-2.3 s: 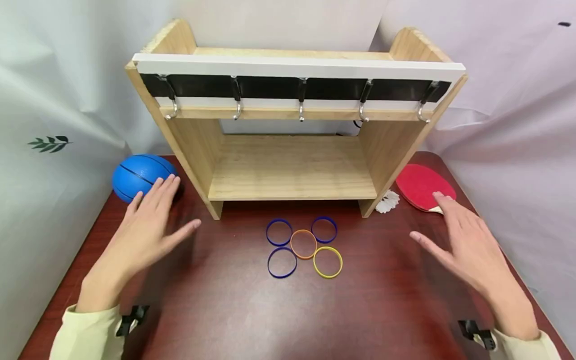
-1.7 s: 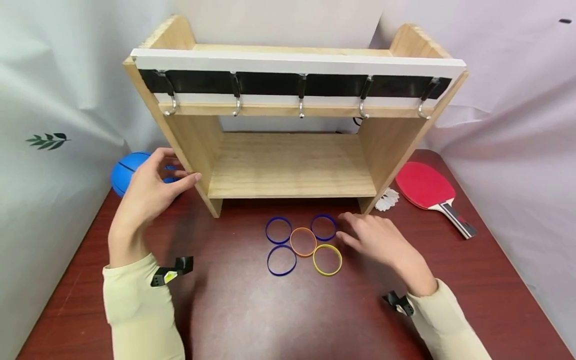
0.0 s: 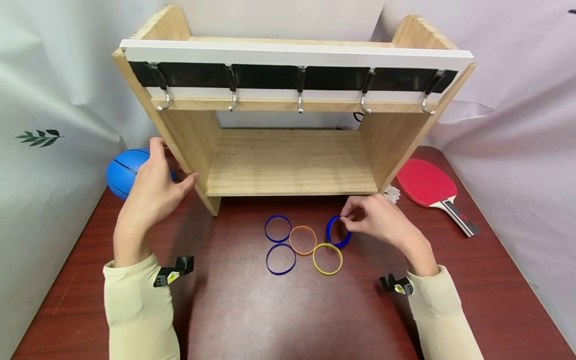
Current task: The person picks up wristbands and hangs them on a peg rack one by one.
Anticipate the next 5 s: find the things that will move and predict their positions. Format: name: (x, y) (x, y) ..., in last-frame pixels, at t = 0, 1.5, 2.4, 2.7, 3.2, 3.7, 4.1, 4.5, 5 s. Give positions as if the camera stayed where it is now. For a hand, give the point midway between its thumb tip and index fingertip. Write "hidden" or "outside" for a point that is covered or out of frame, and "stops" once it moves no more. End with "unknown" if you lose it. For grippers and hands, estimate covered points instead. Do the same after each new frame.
blue wristband: (338, 232) (344, 226) (253, 164) (186, 128) (178, 116) (180, 123) stops
right hand: (342, 222) (349, 224) (271, 157) (208, 126) (195, 116) (194, 123) (243, 159) (302, 206) (329, 231)

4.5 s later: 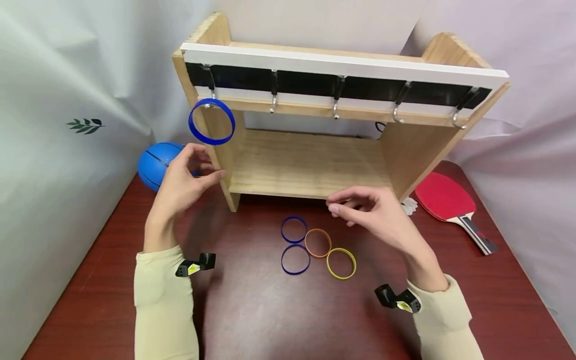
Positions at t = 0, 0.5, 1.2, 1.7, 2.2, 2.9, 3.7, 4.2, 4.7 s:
yellow wristband: (341, 263) (341, 263) (346, 261) (355, 227) (352, 231) (350, 227) (273, 125) stops
right hand: (327, 207) (348, 234) (351, 252) (356, 227) (352, 231) (351, 227) (296, 130) (295, 121) (295, 124)

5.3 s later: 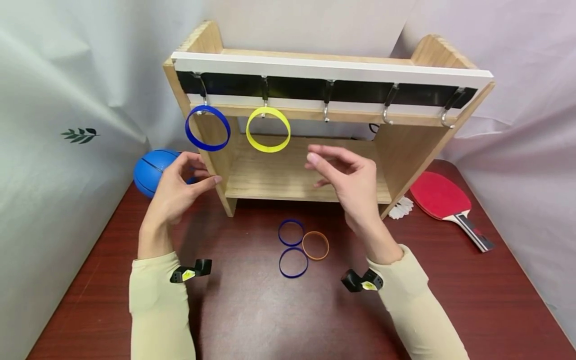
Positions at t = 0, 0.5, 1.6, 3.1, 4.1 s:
orange wristband: (315, 245) (315, 245) (317, 245) (333, 233) (319, 133)
right hand: (308, 153) (330, 220) (324, 240) (334, 232) (344, 128)

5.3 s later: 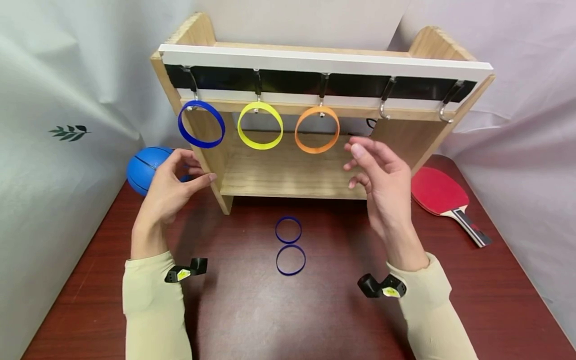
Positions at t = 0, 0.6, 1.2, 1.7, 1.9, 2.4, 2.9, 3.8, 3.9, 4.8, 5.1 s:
blue wristband: (291, 260) (291, 260) (292, 260) (314, 254) (317, 235) (319, 233) (321, 231) (383, 124) (380, 126) (374, 130) (374, 130)
right hand: (350, 145) (302, 240) (299, 257) (310, 245) (314, 233) (317, 234) (320, 229) (408, 126) (405, 128) (365, 167) (309, 218)

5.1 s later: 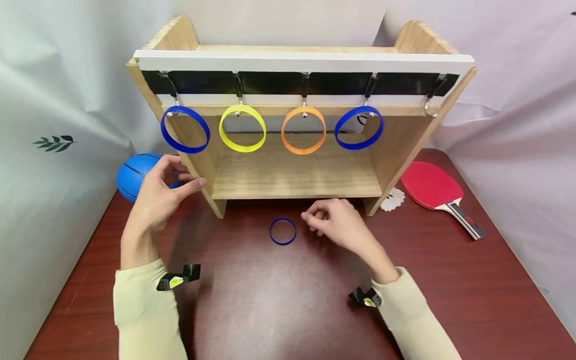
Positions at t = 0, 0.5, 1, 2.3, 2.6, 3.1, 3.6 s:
blue wristband: (283, 231) (283, 231) (316, 243) (322, 235) (327, 226) (409, 145) (428, 125)
right hand: (301, 219) (292, 232) (313, 232) (326, 235) (332, 222) (434, 146) (452, 130)

